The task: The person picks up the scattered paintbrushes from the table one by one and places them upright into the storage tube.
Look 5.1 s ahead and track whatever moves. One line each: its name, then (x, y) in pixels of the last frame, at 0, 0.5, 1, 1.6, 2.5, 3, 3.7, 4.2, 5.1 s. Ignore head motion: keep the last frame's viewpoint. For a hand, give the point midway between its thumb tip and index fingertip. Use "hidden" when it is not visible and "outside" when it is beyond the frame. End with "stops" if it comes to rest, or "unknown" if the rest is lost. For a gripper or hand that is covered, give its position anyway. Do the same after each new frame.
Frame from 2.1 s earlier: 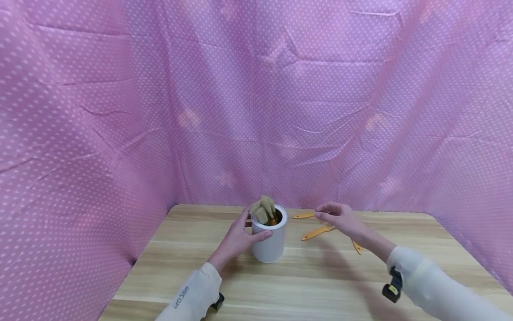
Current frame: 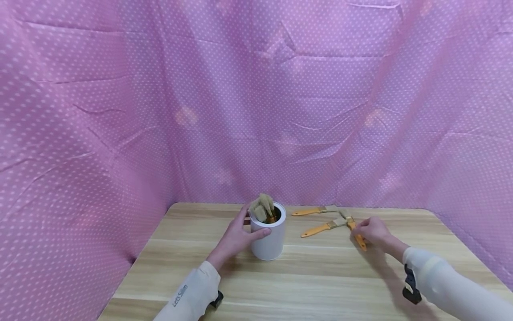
orange-handled paintbrush: (354, 229) (348, 218) (328, 204) (295, 188) (270, 211) stops
orange-handled paintbrush: (324, 228) (324, 228) (324, 228) (324, 228) (324, 228) (324, 228) (322, 230) (339, 240) (347, 239)
right hand: (351, 232) (346, 225) (325, 211) (290, 199) (268, 212) (297, 208) (309, 230) (330, 246) (345, 240)

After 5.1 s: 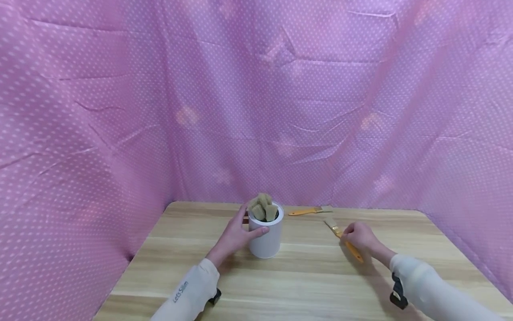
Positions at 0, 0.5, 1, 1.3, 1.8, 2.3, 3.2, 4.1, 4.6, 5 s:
orange-handled paintbrush: (342, 238) (340, 238) (321, 229) (307, 213) (289, 195) (284, 185) (271, 211) stops
orange-handled paintbrush: (311, 210) (311, 210) (311, 210) (311, 210) (311, 210) (311, 210) (311, 210) (301, 212) (302, 221) (320, 228)
right hand: (340, 239) (334, 238) (319, 230) (305, 216) (285, 197) (279, 189) (287, 198) (288, 216) (295, 232) (319, 238)

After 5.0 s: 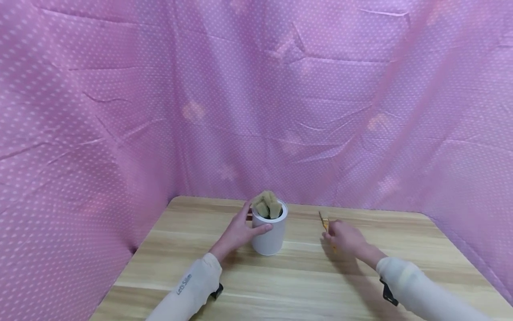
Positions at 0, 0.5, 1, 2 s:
orange-handled paintbrush: (327, 228) (328, 228) (324, 230) (292, 178)
right hand: (321, 236) (326, 233) (321, 231) (289, 185)

